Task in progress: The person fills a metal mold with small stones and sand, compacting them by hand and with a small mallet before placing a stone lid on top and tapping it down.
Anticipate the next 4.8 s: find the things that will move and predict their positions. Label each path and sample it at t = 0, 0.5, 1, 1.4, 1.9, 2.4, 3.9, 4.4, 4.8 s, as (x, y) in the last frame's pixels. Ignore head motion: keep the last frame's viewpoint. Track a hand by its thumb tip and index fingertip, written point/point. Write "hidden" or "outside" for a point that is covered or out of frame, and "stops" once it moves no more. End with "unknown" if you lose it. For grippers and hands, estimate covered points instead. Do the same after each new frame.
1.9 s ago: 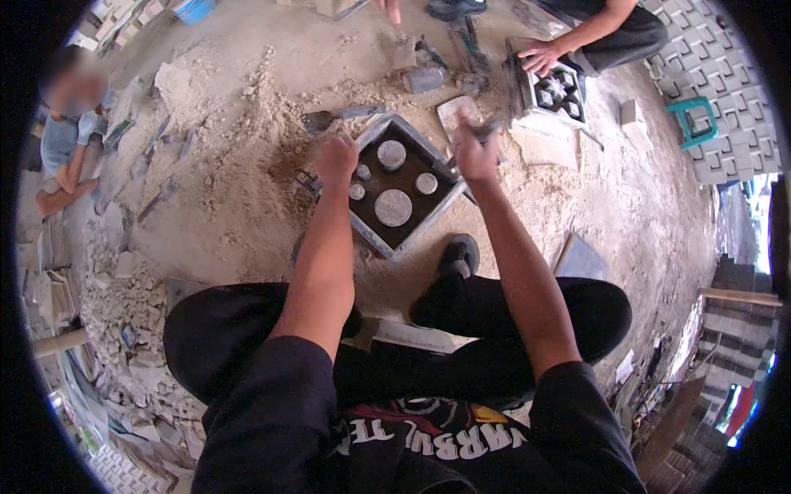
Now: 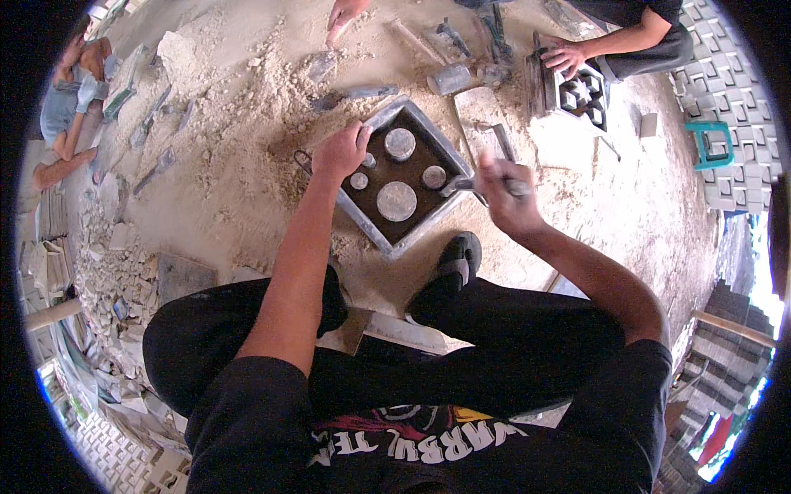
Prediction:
metal tamping rod: (476, 185) (467, 193) (445, 212) (441, 201) (441, 198) (434, 182) (435, 195) (440, 197) (426, 225)
right hand: (482, 145)/(484, 182) (463, 160)/(465, 193) (434, 190)/(442, 215) (438, 169)/(447, 200) (436, 179)/(446, 206) (429, 161)/(420, 165) (435, 195)/(450, 206) (445, 204)/(463, 207) (437, 247)/(455, 240)

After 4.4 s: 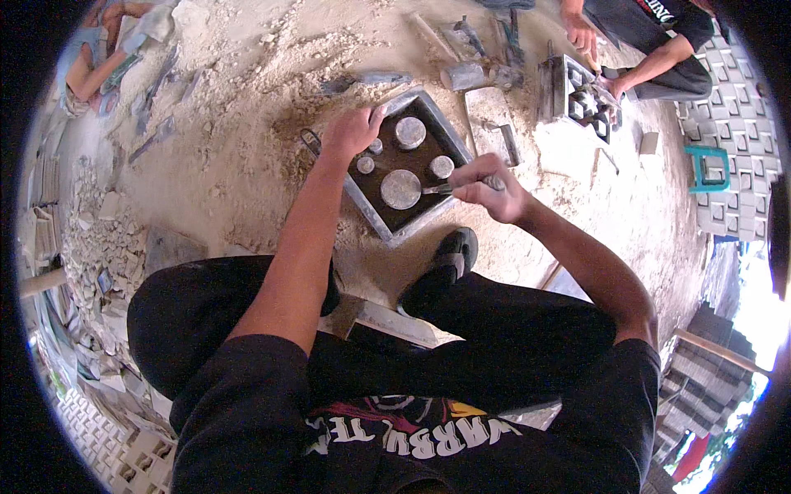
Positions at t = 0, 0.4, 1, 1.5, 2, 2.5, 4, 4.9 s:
metal tamping rod: (451, 188) (435, 214) (415, 224) (402, 222) (402, 205) (382, 187) (431, 208) (432, 220)
left hand: (383, 109)/(369, 116) (384, 110)/(370, 115) (380, 110)/(366, 115) (384, 108)/(368, 117) (386, 108)/(368, 115) (332, 16)/(321, 8) (338, 159)/(338, 147) (355, 161)/(354, 148)
right hand: (456, 194)/(472, 200) (445, 236)/(462, 232) (419, 252)/(436, 253) (389, 226)/(409, 237) (403, 154)/(399, 186) (366, 120)/(370, 159) (472, 152)/(478, 188) (440, 170)/(452, 211)

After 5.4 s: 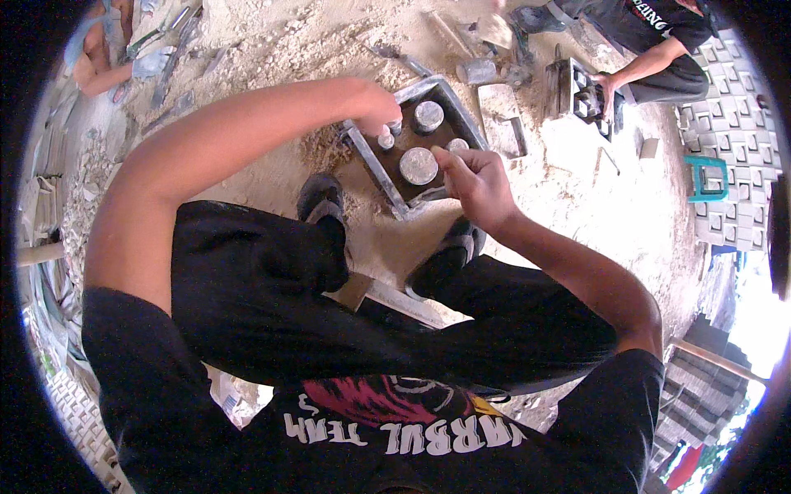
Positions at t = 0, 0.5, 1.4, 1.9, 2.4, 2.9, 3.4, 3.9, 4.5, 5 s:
metal tamping rod: (442, 191) (430, 185) (396, 146) (378, 115) (373, 107) (376, 107) (383, 104) (378, 106) (373, 105) (426, 77)
left hand: (380, 135)/(381, 127) (371, 113)/(372, 108) (354, 73)/(353, 70) (343, 61)/(346, 60) (337, 51)/(339, 50) (337, 51)/(334, 50) (342, 55)/(335, 52) (342, 52)/(339, 50) (336, 52)/(334, 50) (349, 58)/(348, 54)
right hand: (440, 149)/(457, 188) (445, 110)/(447, 162) (386, 103)/(390, 137) (386, 56)/(384, 94) (373, 48)/(376, 77) (383, 47)/(382, 82) (409, 37)/(394, 73) (388, 42)/(388, 85) (369, 43)/(377, 80) (455, 13)/(444, 53)

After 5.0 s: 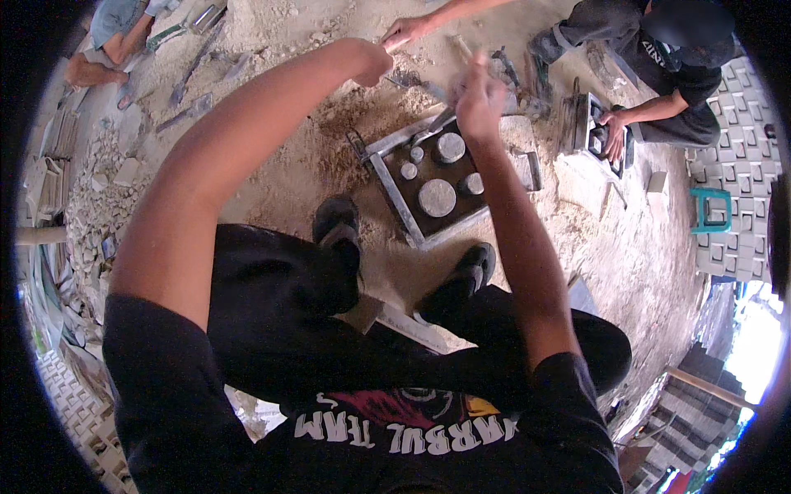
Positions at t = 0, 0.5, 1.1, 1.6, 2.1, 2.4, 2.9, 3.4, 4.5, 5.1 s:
metal tamping rod: (447, 115) (469, 115) (486, 129) (493, 141) (485, 148) (491, 159) (469, 153) (468, 159) (454, 142) (443, 156)
left hand: (365, 81)/(364, 76) (348, 90)/(345, 80) (373, 98)/(376, 87) (367, 97)/(366, 89) (380, 106)/(377, 99) (381, 114)/(379, 105) (371, 107)/(369, 100) (382, 107)/(379, 100) (397, 158)/(394, 126) (404, 151)/(384, 137)
right hand: (481, 50)/(467, 91) (518, 63)/(492, 88) (526, 80)/(510, 105) (533, 90)/(515, 111) (500, 94)/(491, 113) (509, 104)/(497, 128) (463, 110)/(460, 123) (487, 99)/(475, 124) (461, 97)/(460, 116) (456, 117)/(454, 148)

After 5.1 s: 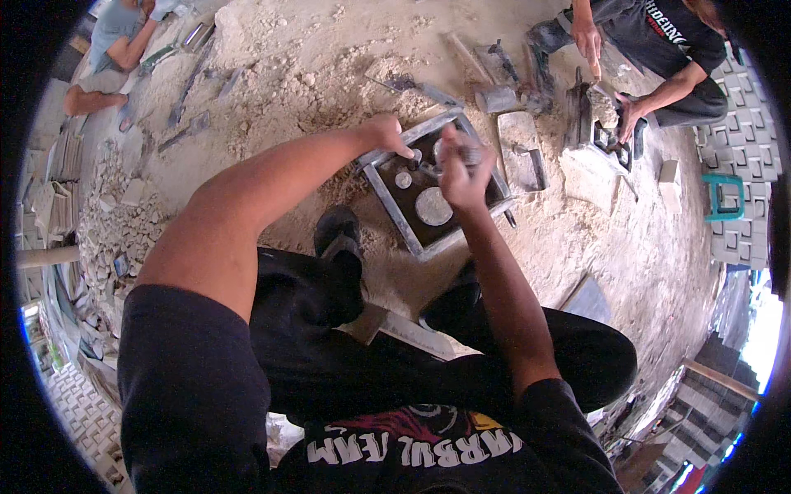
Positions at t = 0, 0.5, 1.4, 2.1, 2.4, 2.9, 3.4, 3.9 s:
metal tamping rod: (440, 167) (436, 173) (409, 155) (406, 139) (421, 134) (433, 138) (445, 144) (436, 170)
left hand: (408, 158)/(388, 144) (411, 161)/(389, 144) (410, 131)/(417, 132) (362, 115)/(372, 108) (364, 119)/(369, 114) (407, 149)/(389, 129) (414, 161)/(389, 149) (412, 164)/(391, 147)
right hand: (451, 125)/(452, 157) (445, 133)/(444, 163) (394, 103)/(393, 119) (390, 91)/(389, 101) (414, 90)/(408, 98) (452, 77)/(450, 116) (466, 96)/(455, 125) (445, 123)/(441, 151)

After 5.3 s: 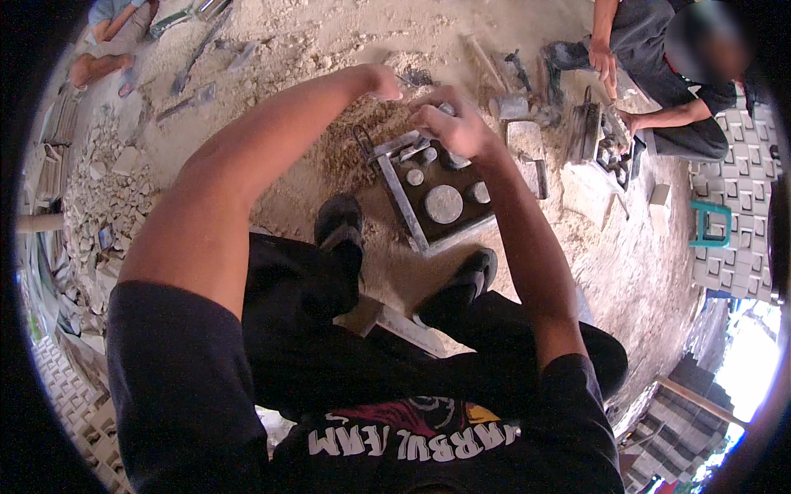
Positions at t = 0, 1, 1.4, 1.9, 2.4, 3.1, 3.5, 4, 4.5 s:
metal tamping rod: (423, 143) (429, 157) (448, 156) (475, 171) (438, 183) (442, 190) (431, 204) (421, 173) (430, 191)
left hand: (400, 104)/(383, 94) (387, 112)/(375, 103) (392, 160)/(391, 124) (414, 183)/(406, 127) (402, 177)/(398, 140) (413, 179)/(392, 147) (413, 175)/(389, 150) (431, 109)/(401, 109) (400, 132)/(375, 117)
right hand: (418, 112)/(414, 109) (426, 120)/(424, 138) (467, 108)/(458, 121) (503, 127)/(496, 155) (441, 151)/(436, 167) (437, 168)/(428, 175) (410, 196)/(408, 191) (405, 150)/(407, 144) (409, 175)/(408, 173)

